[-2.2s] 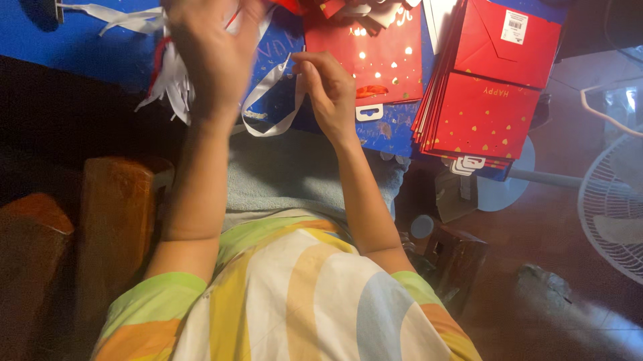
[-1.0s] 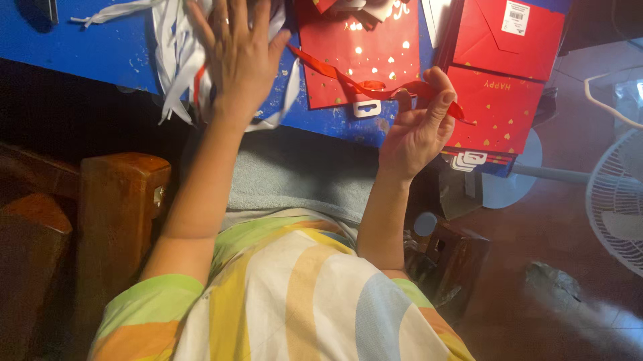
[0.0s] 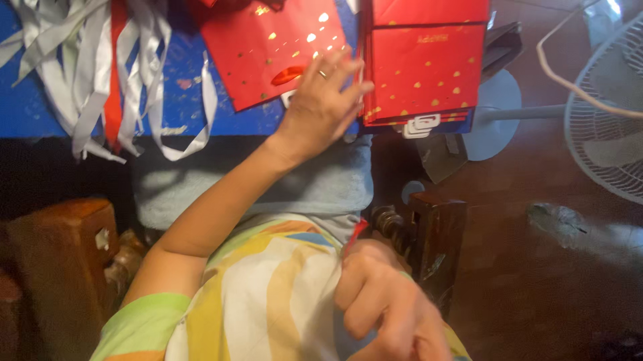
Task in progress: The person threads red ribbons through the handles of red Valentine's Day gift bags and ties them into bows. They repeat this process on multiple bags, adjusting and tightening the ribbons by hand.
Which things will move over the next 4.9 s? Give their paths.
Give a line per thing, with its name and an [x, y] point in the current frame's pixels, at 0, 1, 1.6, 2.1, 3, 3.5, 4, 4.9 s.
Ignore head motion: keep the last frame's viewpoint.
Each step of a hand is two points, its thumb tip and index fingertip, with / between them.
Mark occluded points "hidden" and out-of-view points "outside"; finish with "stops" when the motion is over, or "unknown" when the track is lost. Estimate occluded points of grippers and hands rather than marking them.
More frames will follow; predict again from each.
red gift bag with gold hearts: [426, 42] [339, 84] [285, 71] [275, 72] [247, 71] [244, 73] [247, 76] [247, 78]
red ribbon: [357, 233] [354, 192] [373, 114] [335, 108] [306, 105] [305, 98] [290, 85] [267, 78]
left hand: [357, 104]/[365, 85] [266, 143]/[269, 126] [326, 117]/[320, 114] [321, 107]/[323, 92] [298, 106]/[298, 86] [298, 100]/[294, 97] [261, 70]/[259, 67] [213, 52]/[211, 46]
right hand: [416, 348]/[416, 350] [396, 193]/[375, 168] [404, 100]/[393, 91] [342, 101]/[344, 97] [313, 106]/[314, 103] [312, 104]/[316, 101] [318, 101]/[319, 101] [320, 100]/[319, 100]

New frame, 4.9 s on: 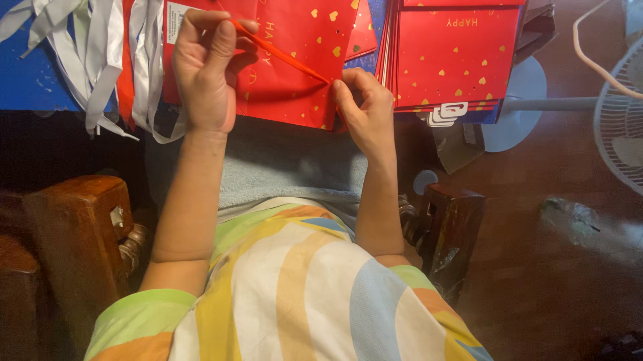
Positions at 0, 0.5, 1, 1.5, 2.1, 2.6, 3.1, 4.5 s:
red gift bag with gold hearts: [263, 55] [261, 56] [258, 59] [258, 61] [259, 59] [263, 56] [255, 50] [245, 52]
red ribbon: [283, 56] [266, 51] [250, 49] [230, 46] [244, 42] [272, 73] [294, 112] [292, 105]
left hand: [228, 26]/[226, 19] [188, 19]/[189, 20] [151, 15]/[161, 20] [99, 18]/[110, 14] [115, 4]/[118, 25] [226, 7]/outside [314, 34]/[315, 24] [309, 30]/[310, 12]
right hand: [337, 82]/[336, 82] [338, 83]/[335, 82] [337, 83]/[336, 81] [337, 83]/[337, 82] [338, 91]/[338, 68] [337, 102]/[324, 96] [351, 51]/[366, 13] [335, 41]/[328, 35]

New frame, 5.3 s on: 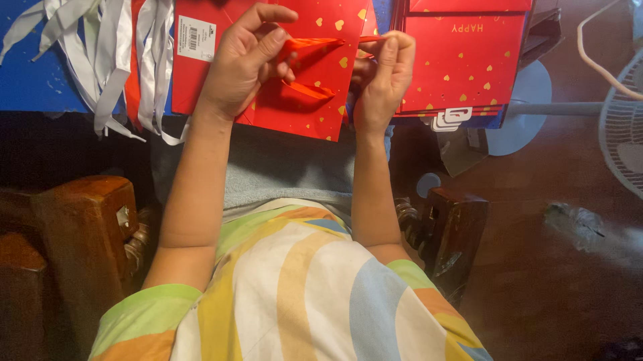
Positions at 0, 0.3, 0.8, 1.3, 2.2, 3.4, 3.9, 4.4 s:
red gift bag with gold hearts: [266, 62] [268, 63] [267, 64] [266, 64] [263, 59] [257, 55] [270, 69] [280, 80]
red ribbon: [301, 48] [306, 47] [308, 55] [309, 63] [375, 47] [344, 56] [310, 86] [293, 206]
left hand: [282, 33]/[292, 21] [296, 42]/[303, 31] [295, 44]/[304, 37] [296, 48]/[304, 37] [310, 71]/[315, 51] [319, 80]/[313, 68] [295, 114]/[297, 100] [318, 150]/[317, 133]
right hand: [394, 41]/[380, 43] [386, 42]/[373, 32] [389, 41]/[376, 33] [356, 43]/[351, 43] [386, 42]/[379, 32] [357, 109]/[337, 91] [355, 114]/[349, 100] [340, 122]/[346, 107]

